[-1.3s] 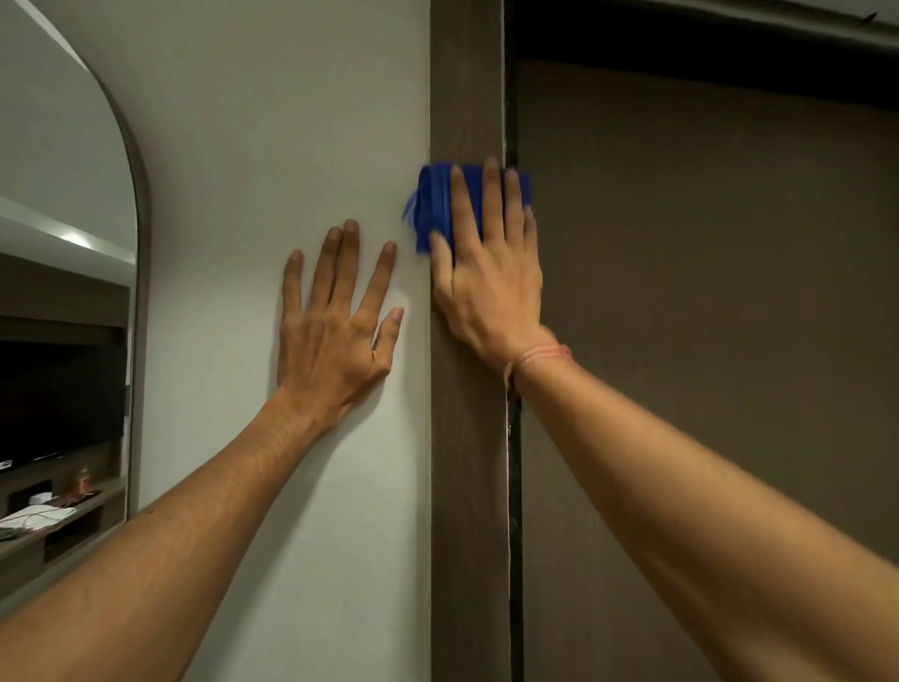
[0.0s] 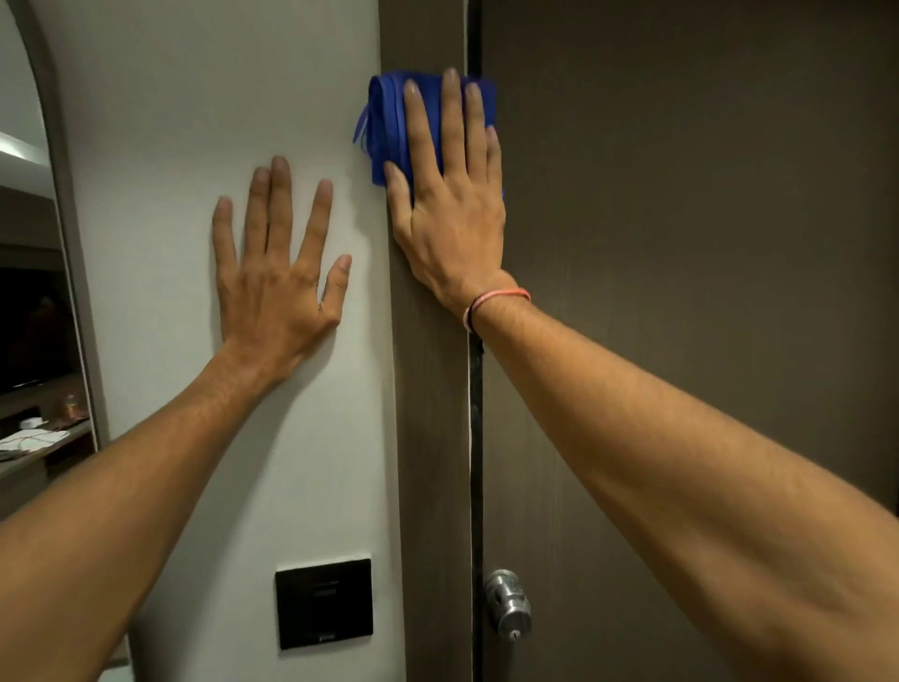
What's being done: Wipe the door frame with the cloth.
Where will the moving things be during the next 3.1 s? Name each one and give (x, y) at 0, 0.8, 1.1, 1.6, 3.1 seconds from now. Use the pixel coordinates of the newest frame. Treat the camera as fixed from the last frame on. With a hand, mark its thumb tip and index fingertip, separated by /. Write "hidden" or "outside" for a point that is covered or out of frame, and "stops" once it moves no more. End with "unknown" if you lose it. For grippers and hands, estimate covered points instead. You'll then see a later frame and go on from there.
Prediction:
blue cloth: (430, 128) (441, 490) (436, 332) (435, 284) outside
left hand: (343, 255)/(310, 178) (335, 434)/(304, 377) (336, 431)/(302, 372) (338, 435)/(308, 373) outside
right hand: (395, 172)/(423, 103) (410, 524)/(433, 467) (404, 381)/(435, 332) (396, 318)/(433, 263) outside

